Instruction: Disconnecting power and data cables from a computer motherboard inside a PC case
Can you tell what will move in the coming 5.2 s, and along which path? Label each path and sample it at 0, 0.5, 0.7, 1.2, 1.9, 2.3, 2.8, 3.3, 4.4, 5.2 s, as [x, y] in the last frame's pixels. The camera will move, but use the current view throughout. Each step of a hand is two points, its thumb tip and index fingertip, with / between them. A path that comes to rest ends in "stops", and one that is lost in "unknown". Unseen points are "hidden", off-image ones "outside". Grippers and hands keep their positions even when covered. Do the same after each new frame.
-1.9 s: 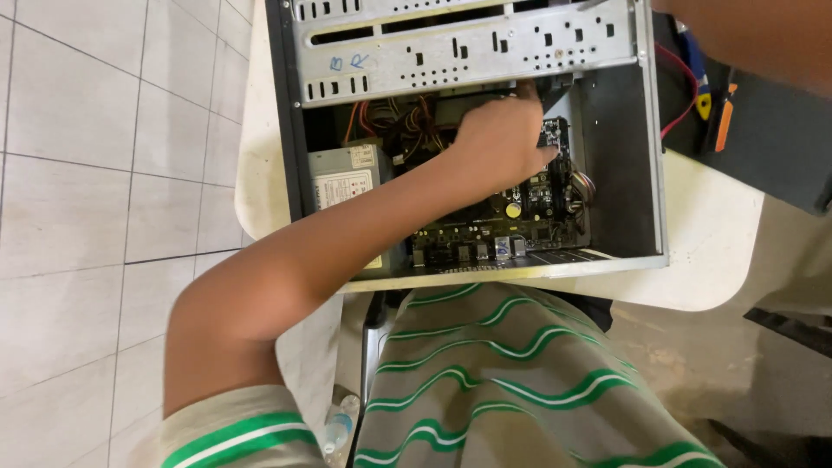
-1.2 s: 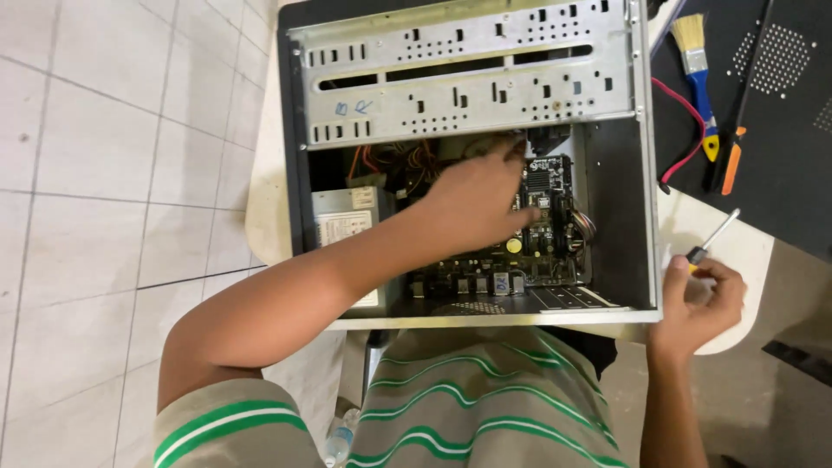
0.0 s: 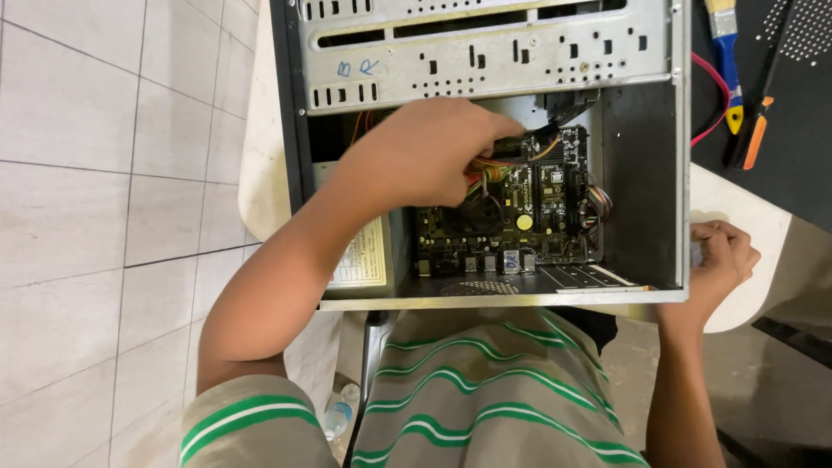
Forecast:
bundle of multicoloured power supply cables: [494, 165] [493, 115] [502, 120] [498, 106] [533, 135] [533, 125] [487, 132] [479, 185] [471, 163] [466, 200]
screwdriver with yellow and black handle: [669, 252] [652, 285] [645, 299] [645, 299] [645, 299] [645, 299] [645, 299] [645, 299] hidden hidden
left hand: [463, 175]/[495, 162] [482, 148]/[467, 126] [496, 151]/[521, 121] [477, 159]/[539, 76] [546, 130]/[553, 134] [546, 130]/[561, 127] [524, 86]/[525, 55] [539, 145]/[533, 143] [425, 167]/[422, 138] [433, 196]/[459, 199]
right hand: [681, 240]/[681, 240] [720, 140]/[718, 132] [553, 132]/[551, 74] [574, 94]/[584, 61] [579, 108]/[585, 61] [559, 142]/[573, 104] [509, 158]/[518, 107] [528, 205]/[563, 211] [533, 190]/[534, 160] [515, 231]/[515, 171]

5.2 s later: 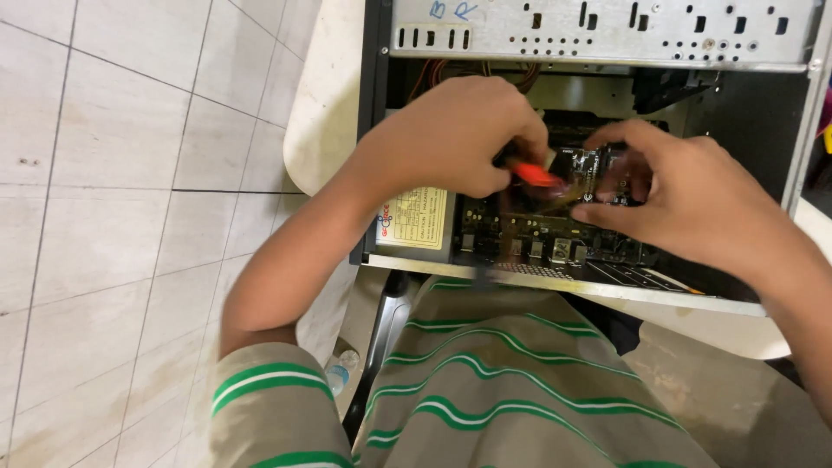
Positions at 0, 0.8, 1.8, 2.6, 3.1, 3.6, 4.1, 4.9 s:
bundle of multicoloured power supply cables: [533, 175] [513, 148] [506, 156] [511, 146] [517, 127] [511, 110] [522, 98] [542, 96]
left hand: [501, 165]/[528, 172] [459, 146]/[499, 160] [487, 224]/[508, 185] [509, 155]/[516, 136] [519, 90]/[523, 58] [519, 88]/[539, 8] [501, 76]/[563, 31] [520, 109]/[555, 30]
right hand: [580, 215]/[590, 153] [550, 156]/[541, 121] [527, 146]/[544, 146] [543, 115]/[547, 134] [557, 121]/[573, 132] [525, 150]/[547, 150] [564, 113]/[546, 130] [538, 120]/[522, 124]

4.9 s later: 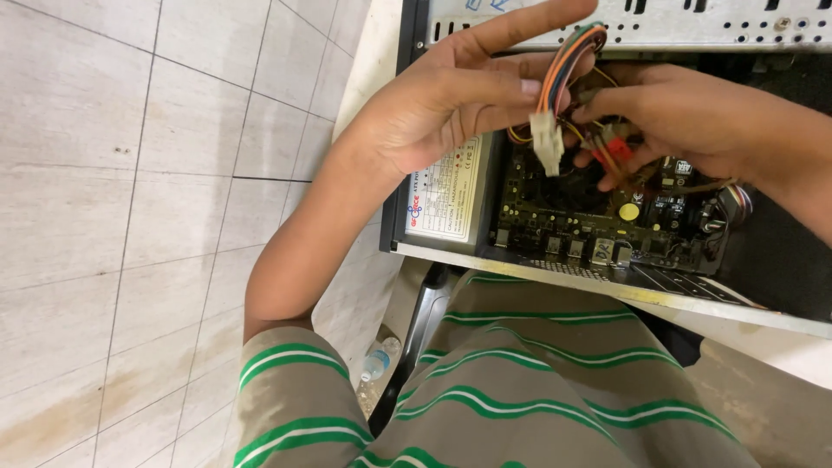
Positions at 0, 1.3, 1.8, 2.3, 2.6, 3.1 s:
bundle of multicoloured power supply cables: [572, 85] [518, 81] [597, 109] [613, 152] [616, 144] [658, 118]
left hand: [539, 98]/[581, 14] [524, 121]/[523, 62] [584, 129]/[590, 80] [586, 124]/[618, 120] [574, 125]/[605, 112] [605, 106]/[626, 92]
right hand: [571, 110]/[556, 114] [563, 69]/[563, 34] [584, 145]/[583, 134] [489, 235]/[509, 201] [585, 275]/[569, 238] [681, 156]/[678, 143]

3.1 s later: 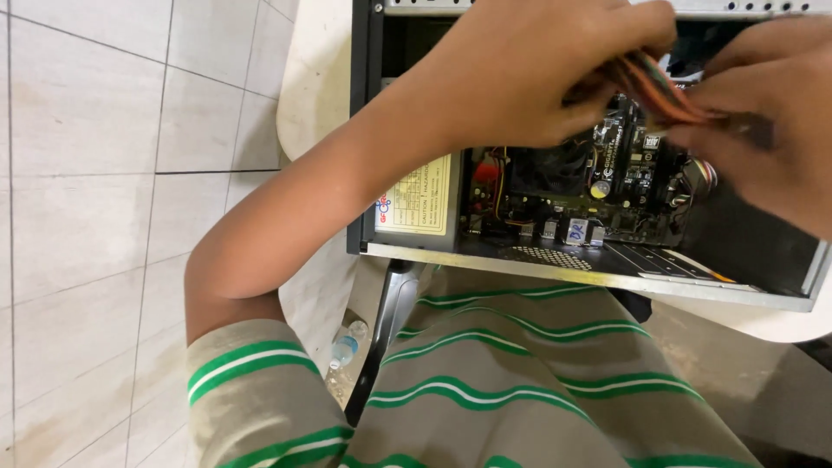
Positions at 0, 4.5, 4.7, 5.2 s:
bundle of multicoloured power supply cables: [654, 91] [588, 85] [587, 59] [595, 73]
right hand: [670, 131]/[666, 117] [605, 85]/[617, 72] [603, 81]/[611, 60] [606, 83]/[608, 72]

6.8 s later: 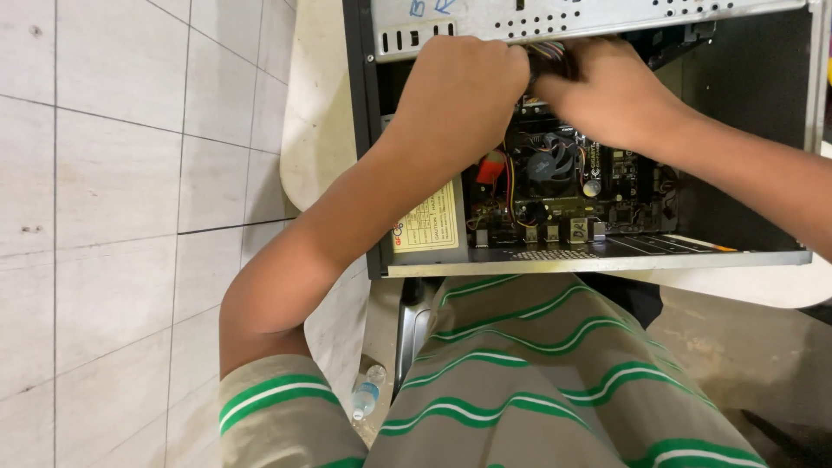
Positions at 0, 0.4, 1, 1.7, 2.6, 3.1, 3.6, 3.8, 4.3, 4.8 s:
bundle of multicoloured power supply cables: [549, 58] [546, 60] [545, 88] [552, 80] [504, 73] [514, 67] [569, 64] [560, 69] [571, 65] [577, 94]
left hand: [482, 89]/[484, 106] [473, 85]/[468, 108] [503, 81]/[486, 110] [553, 109]/[535, 88] [485, 111]/[473, 115] [479, 125]/[480, 100] [471, 116]/[480, 92] [470, 115]/[483, 88] [474, 117]/[489, 90] [482, 118]/[494, 86]
right hand: [542, 83]/[546, 78] [539, 78]/[538, 54] [530, 75]/[517, 55] [557, 80]/[556, 105] [527, 103]/[521, 100] [555, 93]/[540, 82] [652, 98]/[627, 68] [645, 103]/[616, 89] [634, 97]/[618, 76] [632, 156]/[614, 118]

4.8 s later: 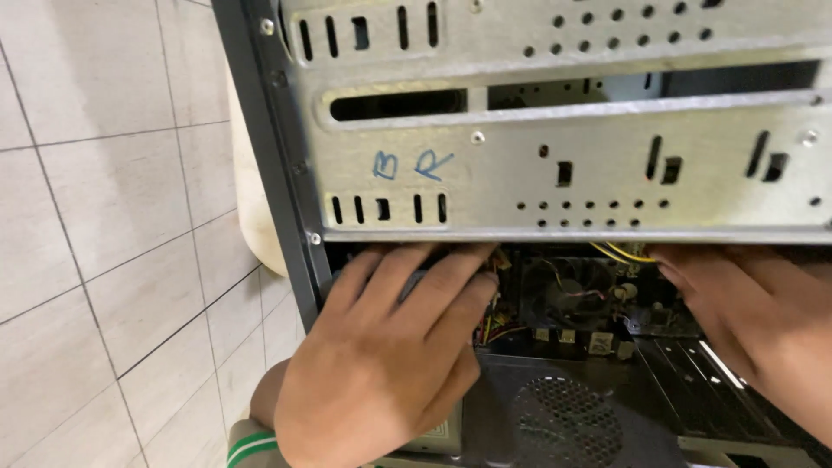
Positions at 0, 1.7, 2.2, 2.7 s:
bundle of multicoloured power supply cables: [614, 252] [618, 257] [581, 292] [586, 167]
left hand: [471, 333]/[491, 282] [471, 293]/[519, 255] [447, 275]/[485, 313] [551, 349]/[560, 365]

